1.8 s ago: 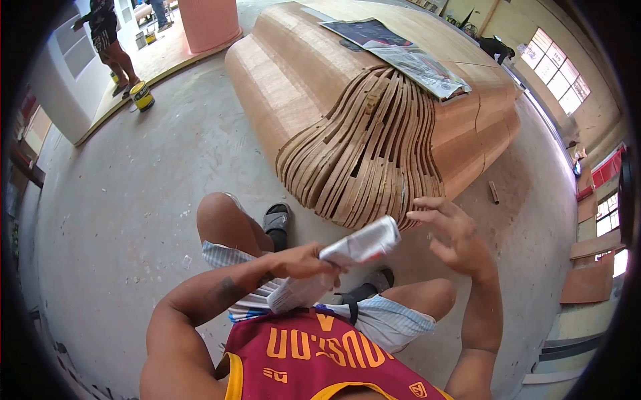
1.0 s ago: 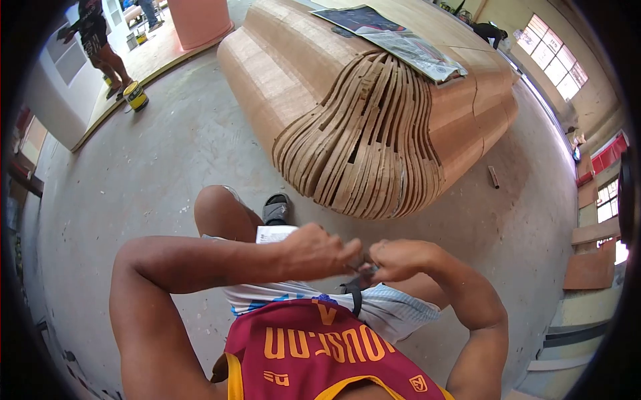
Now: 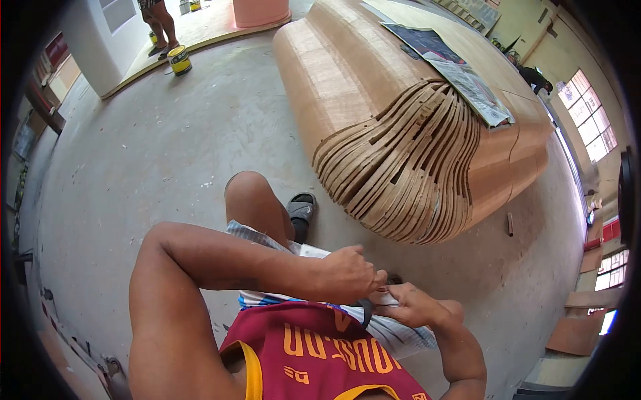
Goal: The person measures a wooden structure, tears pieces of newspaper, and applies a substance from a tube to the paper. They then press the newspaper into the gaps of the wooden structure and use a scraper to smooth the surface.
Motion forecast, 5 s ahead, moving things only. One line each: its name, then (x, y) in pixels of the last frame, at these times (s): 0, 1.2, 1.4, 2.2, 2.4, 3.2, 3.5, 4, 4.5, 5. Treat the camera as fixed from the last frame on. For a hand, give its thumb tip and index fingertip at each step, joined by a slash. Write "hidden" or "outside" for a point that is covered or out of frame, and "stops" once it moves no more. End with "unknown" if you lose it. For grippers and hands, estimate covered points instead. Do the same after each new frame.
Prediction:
rolled, twisted newspaper strip: (379, 296) (408, 241) (404, 270) (397, 292) (394, 268) (398, 275) (384, 291) (445, 303) (392, 223) (345, 194)
left hand: (362, 289)/(366, 279) (372, 245)/(358, 245) (371, 285)/(356, 289) (405, 249)/(409, 243) (362, 244)/(362, 228) (369, 298)/(352, 287) (367, 283)/(363, 259) (429, 300)/(426, 290) (360, 246)/(354, 233) (339, 206)/(338, 207)
right hand: (371, 314)/(371, 298) (402, 279)/(434, 249) (416, 270)/(425, 253) (396, 345)/(384, 338) (408, 309)/(395, 308) (425, 278)/(431, 266) (396, 318)/(390, 309) (493, 301)/(467, 343) (413, 224)/(420, 214) (349, 186)/(351, 179)

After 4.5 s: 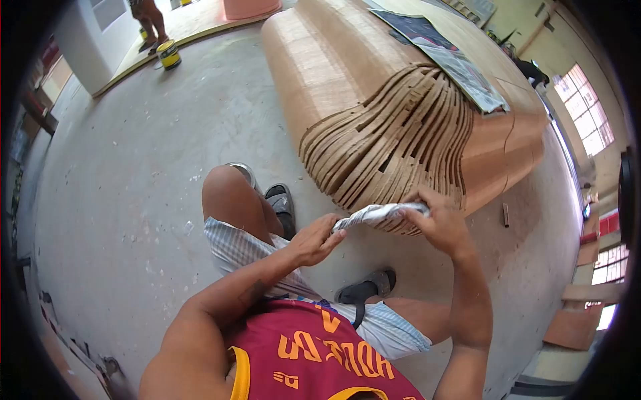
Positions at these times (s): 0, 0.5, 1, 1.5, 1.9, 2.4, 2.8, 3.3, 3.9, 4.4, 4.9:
rolled, twisted newspaper strip: (379, 213) (331, 183) (340, 183) (338, 184) (339, 180) (337, 178) (340, 174) (339, 173) (346, 167) (360, 151) (364, 153)
left hand: (345, 238)/(340, 224) (326, 197)/(325, 197) (324, 201)/(326, 206) (326, 188)/(332, 196) (331, 180)/(324, 184) (335, 189)/(332, 182) (332, 180)/(327, 182) (341, 180)/(334, 175) (346, 172)/(342, 171) (360, 160)/(353, 156) (364, 157)/(356, 155)
right hand: (401, 214)/(408, 203) (333, 174)/(335, 167) (344, 172)/(344, 163) (346, 173)/(345, 165) (346, 168)/(342, 159) (347, 167)/(342, 163) (349, 165)/(344, 160) (353, 162)/(348, 159) (357, 162)/(352, 159) (373, 155)/(366, 148) (374, 152)/(367, 146)

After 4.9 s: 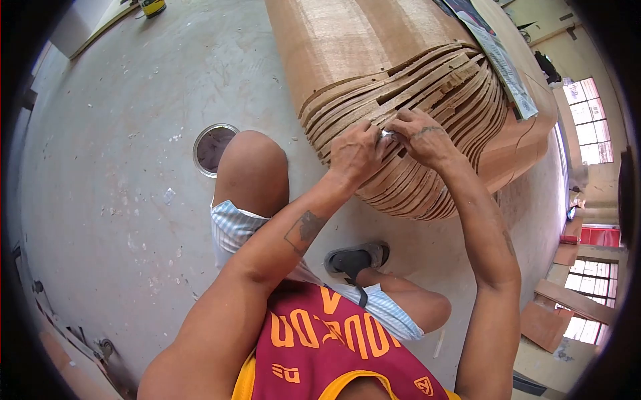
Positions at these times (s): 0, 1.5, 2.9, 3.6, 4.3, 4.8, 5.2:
rolled, twisted newspaper strip: (387, 135) (367, 151) (360, 153) (356, 153) (359, 152) (360, 150) (365, 148)
left hand: (387, 140)/(377, 136) (378, 132)/(369, 123) (344, 168)/(336, 158) (323, 176)/(325, 176) (341, 167)/(335, 190) (344, 164)/(341, 178) (350, 157)/(339, 169)
right hand: (399, 135)/(392, 127) (402, 131)/(395, 124) (392, 153)/(374, 137) (390, 156)/(375, 138) stops

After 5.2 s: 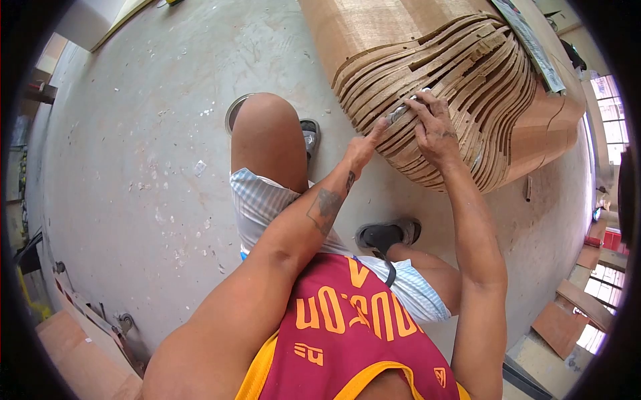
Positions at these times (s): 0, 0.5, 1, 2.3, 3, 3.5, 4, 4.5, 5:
newspaper with dark blue advert: (528, 42) (528, 42) (528, 42) (528, 42) (528, 42) (595, 99) hidden (536, 137) (482, 165)
left hand: (384, 121)/(373, 137) (397, 138)/(381, 140) (337, 104)/(357, 109) (420, 91)/(413, 60) (421, 87)/(413, 58) (541, 73)/(542, 64) (574, 43)/(563, 28) (415, 201)/(429, 181) (434, 204)/(424, 180)
right hand: (424, 123)/(409, 100) (422, 124)/(411, 99) (431, 123)/(434, 101) (450, 213)/(471, 193) (441, 209)/(461, 189) (429, 206)/(434, 188) (520, 182)/(514, 162) (478, 170)/(479, 148) (438, 202)/(435, 187)

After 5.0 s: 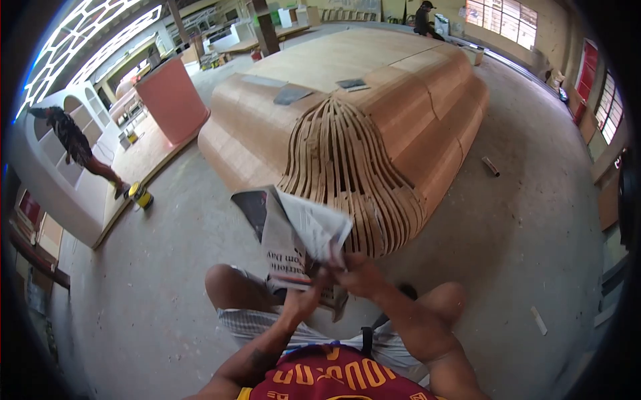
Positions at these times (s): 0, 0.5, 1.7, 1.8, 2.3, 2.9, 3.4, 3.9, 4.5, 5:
newspaper with dark blue advert: (295, 235) (274, 214) (250, 224) (239, 232) (230, 240) (217, 246) (246, 225) (285, 241) (351, 193) (357, 204)
newspaper page with orange square: hidden (355, 164) (488, 200) (493, 235) (482, 287) stops
left hand: (324, 271)/(319, 261) (247, 272)/(254, 262) (168, 257)/(155, 242) (157, 254)/(144, 242) (144, 241)/(131, 225) (175, 238)/(156, 229) (267, 268)/(250, 217) (313, 236)/(296, 195) (249, 233)/(242, 205) (325, 268)/(330, 237)
right hand: (328, 268)/(329, 260) (408, 215)/(406, 207) (533, 262)/(532, 258) (522, 290)/(522, 285) (478, 274)/(472, 279) (276, 318)/(266, 259) (296, 259)/(301, 214) (327, 244)/(308, 237) (430, 185)/(421, 177) (426, 194)/(415, 189)

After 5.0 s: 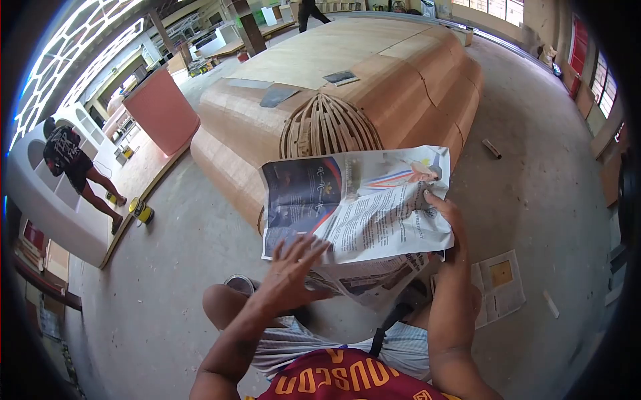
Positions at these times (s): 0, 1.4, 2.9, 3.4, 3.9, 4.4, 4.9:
newspaper with dark blue advert: (356, 205) (386, 328) (360, 192) (352, 198) (353, 208) (350, 268) (339, 282)
left hand: (325, 281)/(327, 248) (356, 353)/(360, 323) (350, 219)/(352, 216) (337, 218)/(342, 217) (340, 229)/(343, 226) (327, 279)/(335, 257) (353, 333)/(347, 293)
right hand: (428, 192)/(416, 187) (377, 320)/(385, 317) (376, 185)/(364, 175) (369, 196)/(361, 183) (367, 204)/(363, 194) (368, 274)/(383, 250) (351, 291)/(366, 279)

